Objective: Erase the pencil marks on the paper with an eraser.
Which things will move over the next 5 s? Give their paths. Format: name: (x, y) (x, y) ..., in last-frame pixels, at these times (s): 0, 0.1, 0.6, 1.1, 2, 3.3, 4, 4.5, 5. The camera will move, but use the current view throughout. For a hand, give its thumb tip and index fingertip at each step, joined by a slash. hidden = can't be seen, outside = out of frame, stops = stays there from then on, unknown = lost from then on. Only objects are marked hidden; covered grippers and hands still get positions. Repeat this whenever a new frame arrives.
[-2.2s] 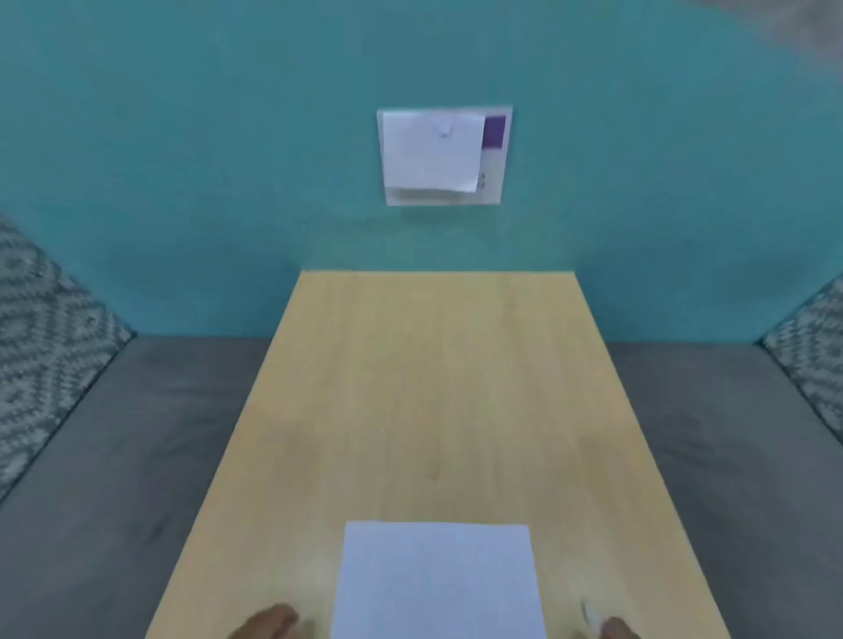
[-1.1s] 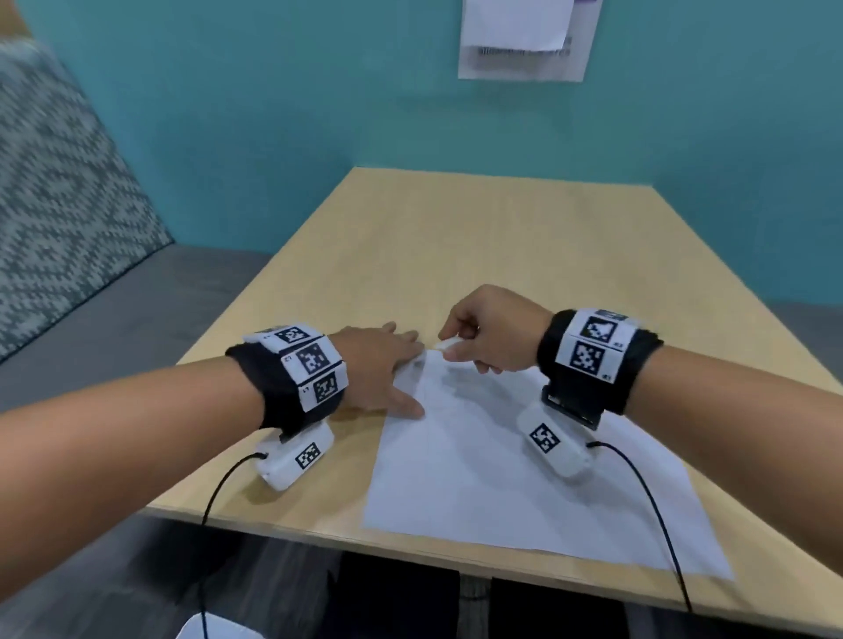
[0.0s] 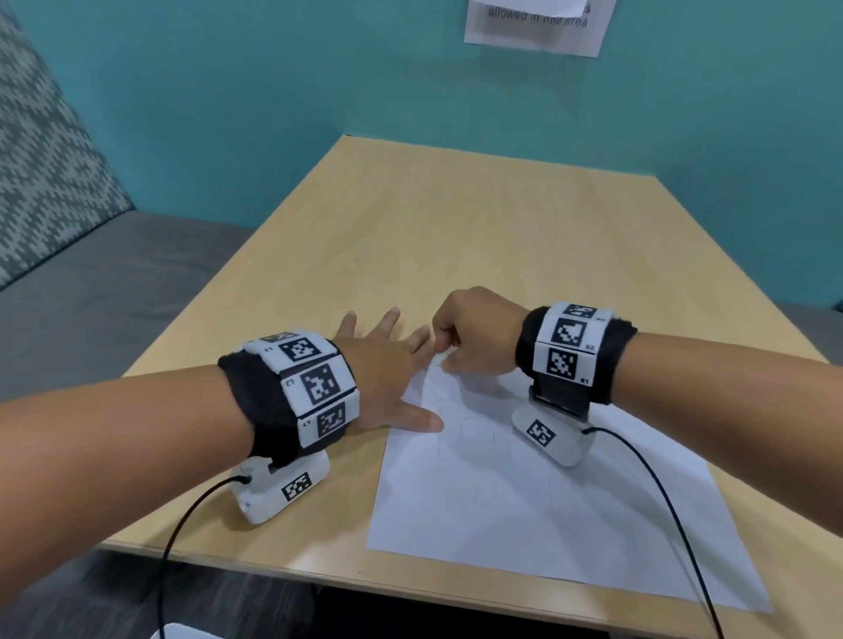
small white eraser: (441, 357) (436, 375) (438, 379) (463, 351) (443, 377) (468, 348) (474, 347) (473, 356) (466, 367)
left hand: (442, 422)/(440, 337) (442, 421)/(440, 339) (440, 421)/(434, 351) (436, 428)/(429, 346) (446, 423)/(441, 348) (450, 424)/(439, 339) (455, 418)/(446, 331) (465, 426)/(457, 340) (465, 426)/(451, 352)
right hand: (445, 362)/(445, 356) (442, 378)/(443, 370) (440, 387)/(437, 378) (462, 353)/(458, 348) (447, 379)/(446, 371) (474, 346)/(468, 355) (480, 349)/(480, 350) (473, 356)/(473, 356) (471, 367)/(469, 374)

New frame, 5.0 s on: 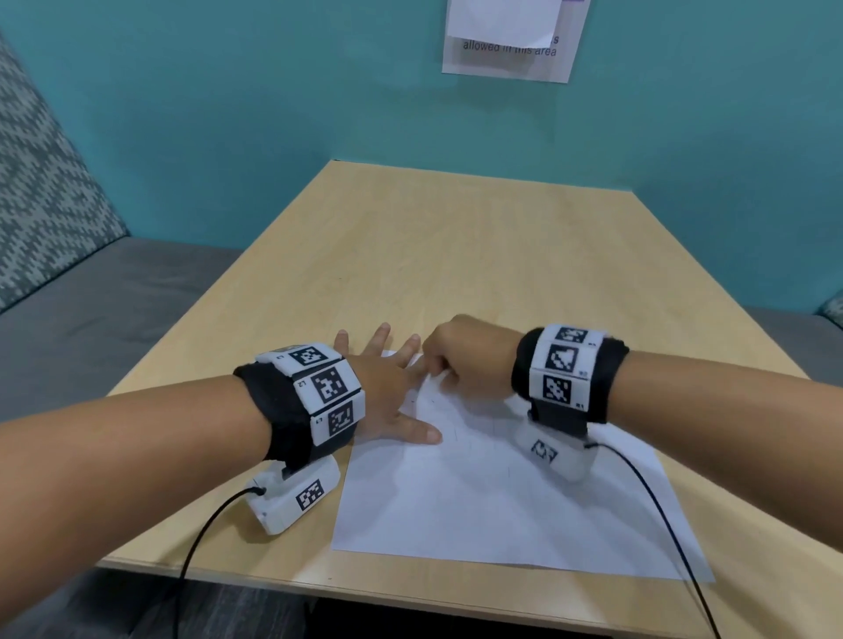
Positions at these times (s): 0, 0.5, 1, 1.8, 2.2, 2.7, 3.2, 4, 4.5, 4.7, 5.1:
white paper sheet with pencil marks: (503, 449) (503, 449) (503, 449) (503, 449) (503, 449) (503, 449) (503, 449) (501, 446) (493, 434) stops
small white eraser: (439, 378) (434, 395) (457, 363) (461, 365) (458, 379) (467, 368) (463, 379) (455, 380) (423, 411) (422, 397) (402, 432)
left hand: (440, 436)/(429, 365) (439, 436)/(432, 364) (440, 437)/(432, 354) (440, 435)/(431, 353) (439, 436)/(430, 354) (439, 436)/(430, 355) (440, 433)/(429, 353) (407, 481)/(419, 372) (411, 466)/(420, 378) (410, 467)/(420, 372) (411, 465)/(408, 396)
right hand: (446, 379)/(443, 386) (440, 398)/(434, 397) (458, 364)/(457, 362) (461, 369)/(463, 365) (461, 380)/(464, 378) (467, 370)/(468, 371) (465, 380)/(463, 378) (458, 377)/(455, 378) (426, 408)/(420, 404) (428, 395)/(422, 399) (411, 429)/(403, 429)

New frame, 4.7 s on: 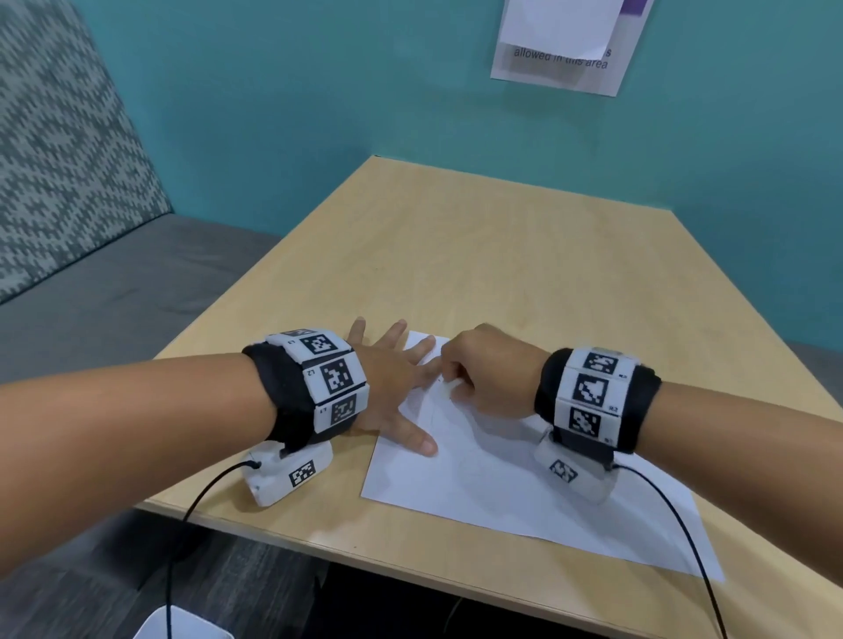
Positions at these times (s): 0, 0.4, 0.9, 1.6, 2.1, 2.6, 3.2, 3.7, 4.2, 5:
white paper sheet with pencil marks: (527, 432) (527, 432) (527, 432) (527, 432) (527, 432) (527, 432) (527, 432) (526, 413) stops
small white eraser: (450, 387) (429, 419) (454, 380) (450, 406) (467, 380) (455, 415) (477, 385) (477, 378) (477, 394) (480, 389)
left hand: (433, 453)/(448, 365) (435, 452)/(434, 387) (436, 450)/(447, 358) (435, 448)/(442, 356) (436, 444)/(439, 352) (435, 444)/(439, 350) (434, 443)/(438, 350) (467, 449)/(485, 355) (463, 450)/(477, 358) (465, 451)/(474, 364)
right hand: (457, 386)/(450, 389) (438, 416)/(429, 416) (462, 378)/(460, 388) (461, 403)/(465, 411) (478, 384)/(480, 383) (465, 416)/(462, 414) (486, 383)/(484, 385) (479, 381)/(483, 378) (479, 396)/(472, 390) (486, 392)/(482, 392)

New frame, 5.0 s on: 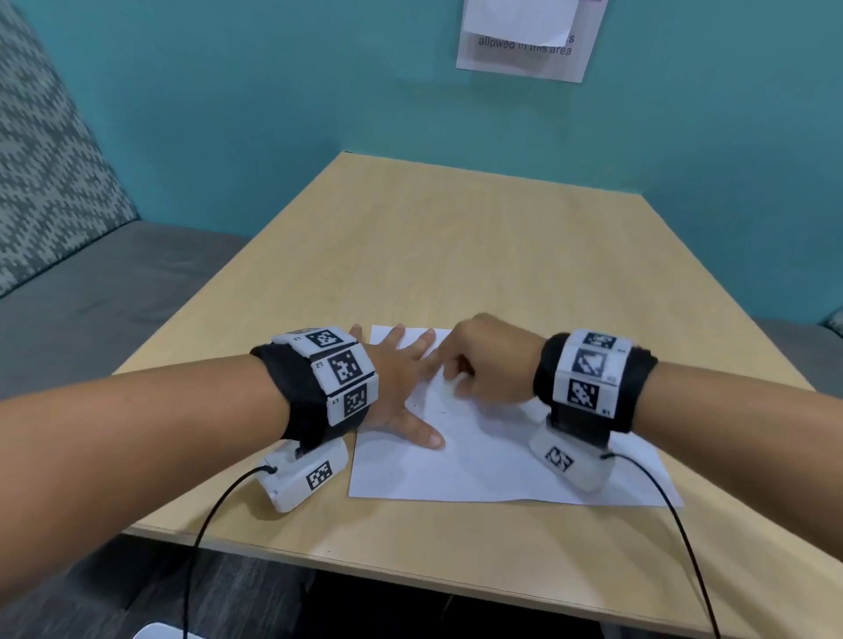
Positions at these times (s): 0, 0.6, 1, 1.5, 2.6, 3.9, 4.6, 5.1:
white paper sheet with pencil marks: (497, 402) (497, 402) (497, 402) (497, 402) (493, 395) (488, 383) (487, 382) (486, 377)
small white eraser: (454, 383) (450, 394) (461, 360) (454, 398) (469, 382) (458, 401) (435, 395) (430, 397)
left hand: (442, 446)/(449, 358) (438, 446)/(449, 358) (441, 443)/(446, 346) (440, 445)/(447, 348) (440, 438)/(438, 341) (444, 427)/(437, 335) (415, 468)/(433, 372) (416, 464)/(429, 373)
right hand: (460, 386)/(456, 385) (454, 397)/(448, 392) (465, 366)/(463, 363) (461, 398)/(455, 399) (473, 381)/(471, 385) (459, 401)/(458, 397) (443, 393)/(442, 393) (434, 397)/(434, 401)

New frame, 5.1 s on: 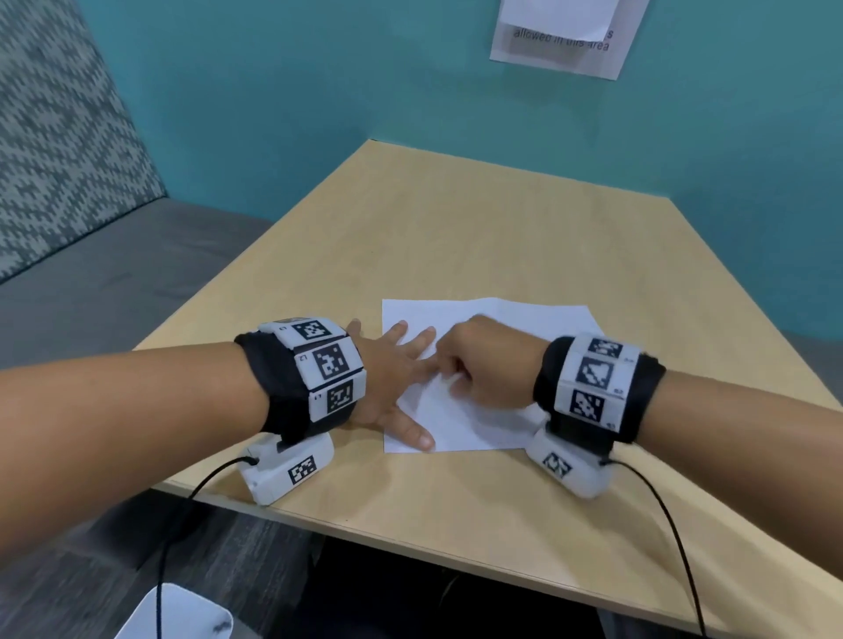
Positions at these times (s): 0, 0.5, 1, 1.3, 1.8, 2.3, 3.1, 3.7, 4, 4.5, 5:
small white eraser: (449, 382) (460, 408) (465, 398) (458, 407) (485, 365) (482, 377) (480, 401) (490, 376) (494, 375) (491, 401) (491, 413)
left hand: (432, 446)/(448, 360) (430, 447)/(449, 351) (427, 448)/(447, 348) (427, 450)/(448, 350) (428, 448)/(446, 348) (422, 446)/(443, 347) (456, 446)/(485, 367) (455, 444)/(484, 356) stops
right hand: (453, 383)/(454, 386) (474, 409)/(471, 414) (474, 397)/(470, 396) (463, 411)/(460, 407) (493, 363)/(492, 363) (493, 375)/(490, 377) (486, 400)/(483, 399) (496, 376)/(493, 375) (498, 376)/(496, 373) (498, 401)/(492, 399) (500, 410)/(496, 410)

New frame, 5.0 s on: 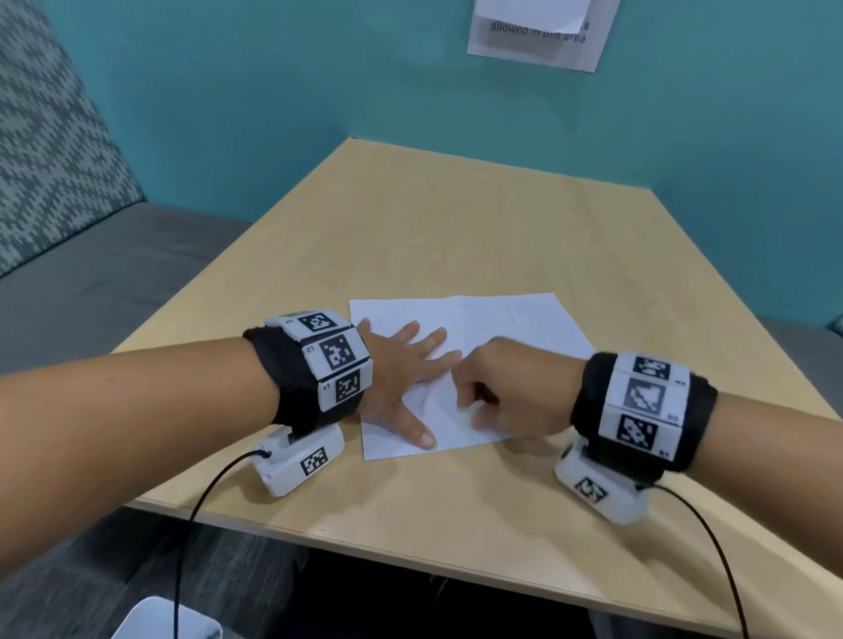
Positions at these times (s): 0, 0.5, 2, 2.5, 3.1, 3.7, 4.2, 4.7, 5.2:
white paper sheet with pencil marks: (477, 364) (477, 364) (467, 427) stops
small white eraser: (470, 412) (484, 368) (449, 342) (437, 367) (438, 379) (475, 341) (468, 343) (452, 375) (470, 348)
left hand: (432, 445)/(460, 350) (431, 445)/(458, 350) (433, 396)/(441, 326) (429, 406)/(437, 339) (430, 408)/(438, 338) (429, 407)/(436, 328) (449, 411)/(460, 332) (450, 408)/(454, 345) (450, 410)/(459, 331)
right hand: (480, 409)/(475, 409) (488, 369)/(489, 365) (450, 345)/(454, 339) (441, 370)/(443, 366) (441, 382)/(442, 377) (478, 341)/(481, 339) (471, 347)/(476, 342) (455, 378)/(457, 374) (475, 351)/(477, 347)

